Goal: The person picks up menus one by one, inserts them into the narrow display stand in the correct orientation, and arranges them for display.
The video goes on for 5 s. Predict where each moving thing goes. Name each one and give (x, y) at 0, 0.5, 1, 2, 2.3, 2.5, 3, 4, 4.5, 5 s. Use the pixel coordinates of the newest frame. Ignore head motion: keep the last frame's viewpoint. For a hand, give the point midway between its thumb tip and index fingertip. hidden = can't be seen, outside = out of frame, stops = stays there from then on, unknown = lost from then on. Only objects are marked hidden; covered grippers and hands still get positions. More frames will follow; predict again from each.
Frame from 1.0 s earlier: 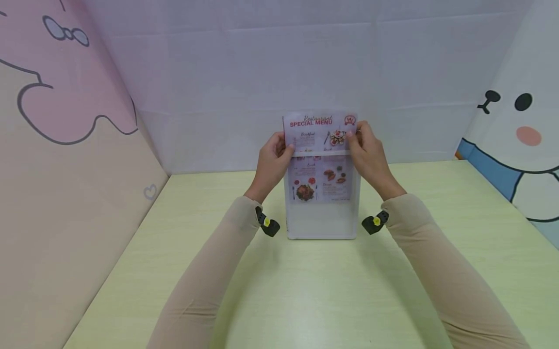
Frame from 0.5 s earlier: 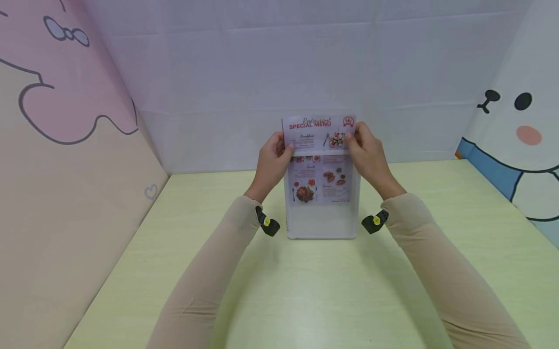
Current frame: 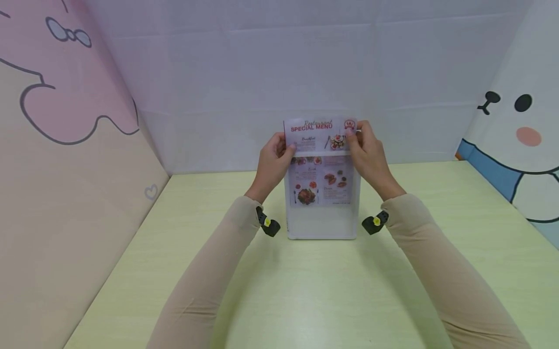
printed special menu sheet: (321, 166) (321, 167) (320, 168) (321, 171) (320, 171) (320, 172) (320, 175) stops

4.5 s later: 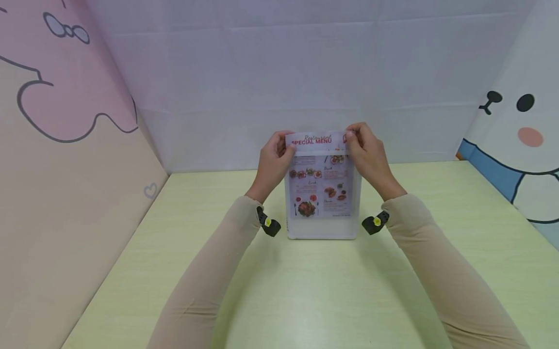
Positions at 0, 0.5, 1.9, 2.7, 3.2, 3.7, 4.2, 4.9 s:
printed special menu sheet: (322, 178) (322, 179) (321, 182) (322, 186) stops
right hand: (346, 132) (345, 130) (348, 135) (351, 142) (350, 143) stops

